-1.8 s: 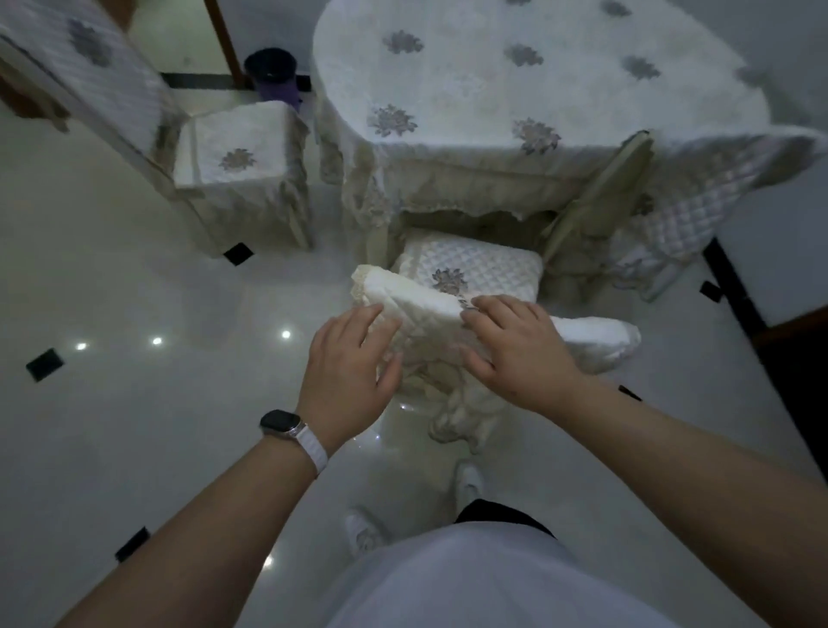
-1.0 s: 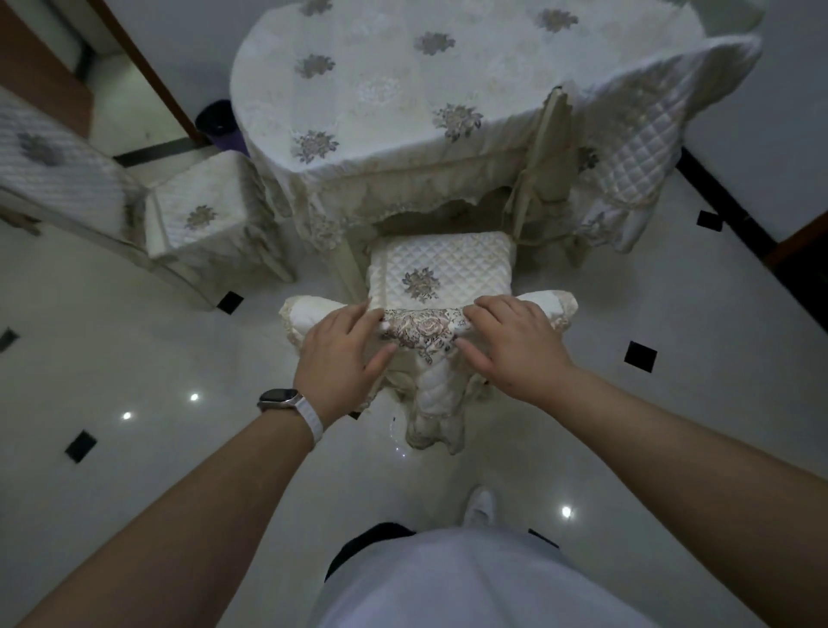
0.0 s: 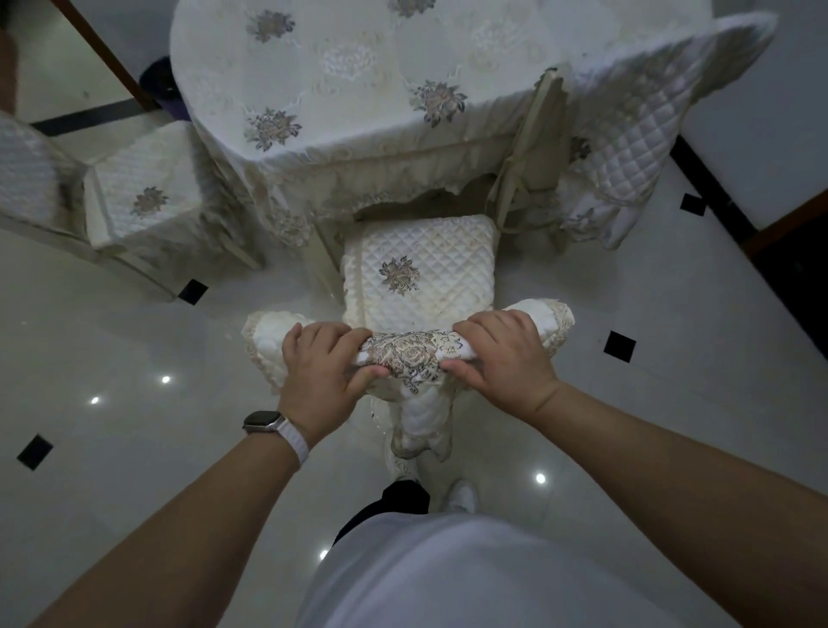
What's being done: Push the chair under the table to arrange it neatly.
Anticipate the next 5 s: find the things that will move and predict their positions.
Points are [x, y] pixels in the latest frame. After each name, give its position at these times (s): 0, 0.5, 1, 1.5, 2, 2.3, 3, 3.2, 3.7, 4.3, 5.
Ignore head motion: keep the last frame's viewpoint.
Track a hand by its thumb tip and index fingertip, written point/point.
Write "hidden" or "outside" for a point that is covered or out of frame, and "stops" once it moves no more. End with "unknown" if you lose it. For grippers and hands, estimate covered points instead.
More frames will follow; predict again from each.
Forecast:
dining chair with quilted cream cover: [411, 347] [408, 272] [411, 228] [451, 176] [465, 165] [452, 139] [438, 111] [441, 109] [441, 117] [442, 118] [454, 111]
left hand: [384, 357]/[363, 337] [387, 268]/[366, 257] [393, 221]/[375, 216] [434, 165]/[403, 173] [452, 156]/[421, 167] [436, 130]/[409, 140] [425, 96]/[398, 110] [425, 94]/[397, 110] [425, 104]/[399, 115] [427, 104]/[401, 116] [440, 116]/[418, 103]
right hand: [443, 351]/[463, 326] [446, 259]/[469, 245] [450, 212]/[470, 205] [488, 151]/[494, 154] [499, 140]/[502, 142] [483, 110]/[488, 118] [465, 83]/[474, 90] [465, 84]/[472, 91] [466, 92]/[472, 96] [468, 97]/[473, 95] [475, 94]/[464, 86]

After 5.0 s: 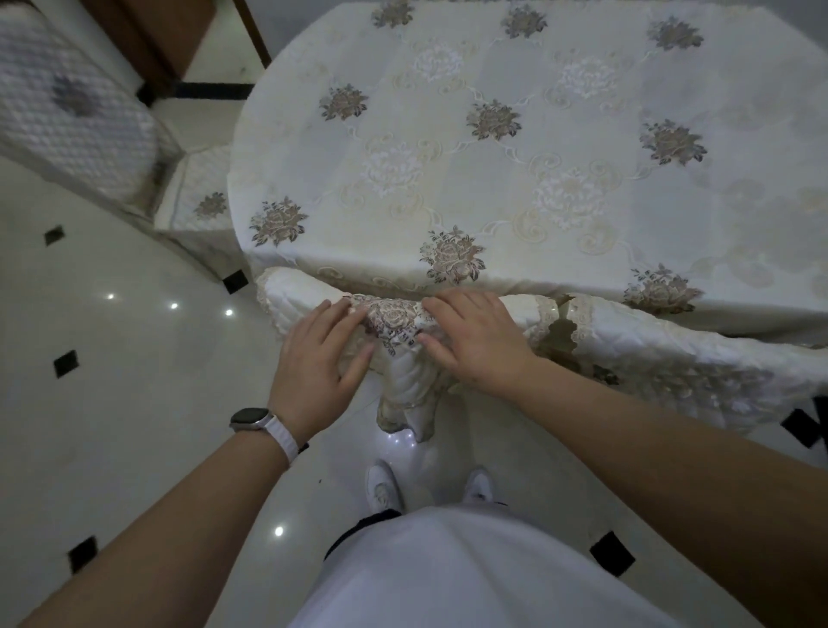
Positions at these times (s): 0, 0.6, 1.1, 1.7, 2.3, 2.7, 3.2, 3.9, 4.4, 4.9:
dining chair with quilted cream cover: [399, 334] [380, 296] stops
left hand: [366, 345]/[359, 311] [210, 406]/[200, 374] outside outside outside outside outside outside outside outside
right hand: [424, 333]/[431, 305] [275, 382]/[280, 346] [27, 453]/[38, 410] outside outside outside outside outside outside outside

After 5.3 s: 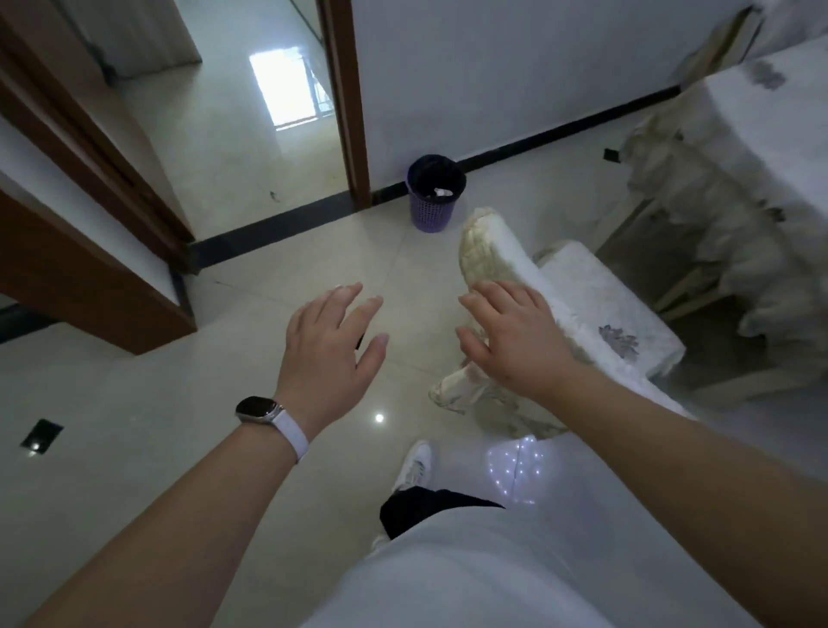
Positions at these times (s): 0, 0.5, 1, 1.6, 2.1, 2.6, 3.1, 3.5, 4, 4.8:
dining chair with quilted cream cover: [576, 339] [576, 339] [576, 339] [544, 306] [557, 305] [605, 283] [652, 237] [687, 215] [727, 189] [774, 187]
left hand: [378, 336]/[372, 304] [469, 254]/[470, 228] [532, 277]/[540, 260] [521, 286]/[534, 274] [529, 284]/[539, 272] [573, 248]/[578, 237] [645, 190]/[636, 193] [684, 168]/[674, 173] [735, 138]/[726, 142] [792, 130]/[768, 142]
right hand: [464, 328]/[470, 304] [527, 266]/[535, 252] [596, 320]/[614, 318] [569, 333]/[598, 343] [577, 330]/[610, 351] [635, 288]/[659, 318] [697, 238]/[715, 273] [732, 212]/[749, 251] [796, 176]/[809, 219] outside

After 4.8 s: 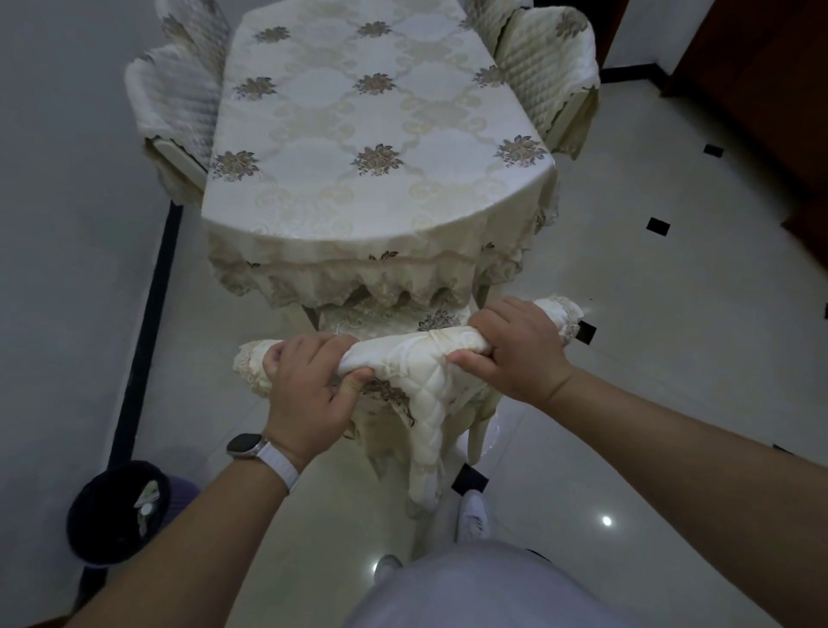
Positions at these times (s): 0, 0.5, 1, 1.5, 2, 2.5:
dining chair with quilted cream cover: [408, 360] [448, 354] [441, 323] [415, 306] [418, 317] [422, 331]
left hand: [368, 358]/[355, 347] [416, 364]/[399, 349] [400, 330]/[386, 320] [383, 307]/[371, 299] [390, 323]/[378, 311] [395, 339]/[383, 325]
right hand: [450, 343]/[484, 332] [494, 336]/[513, 322] [475, 307]/[496, 297] [450, 287]/[469, 280] [454, 304]/[472, 292] [456, 319]/[471, 309]

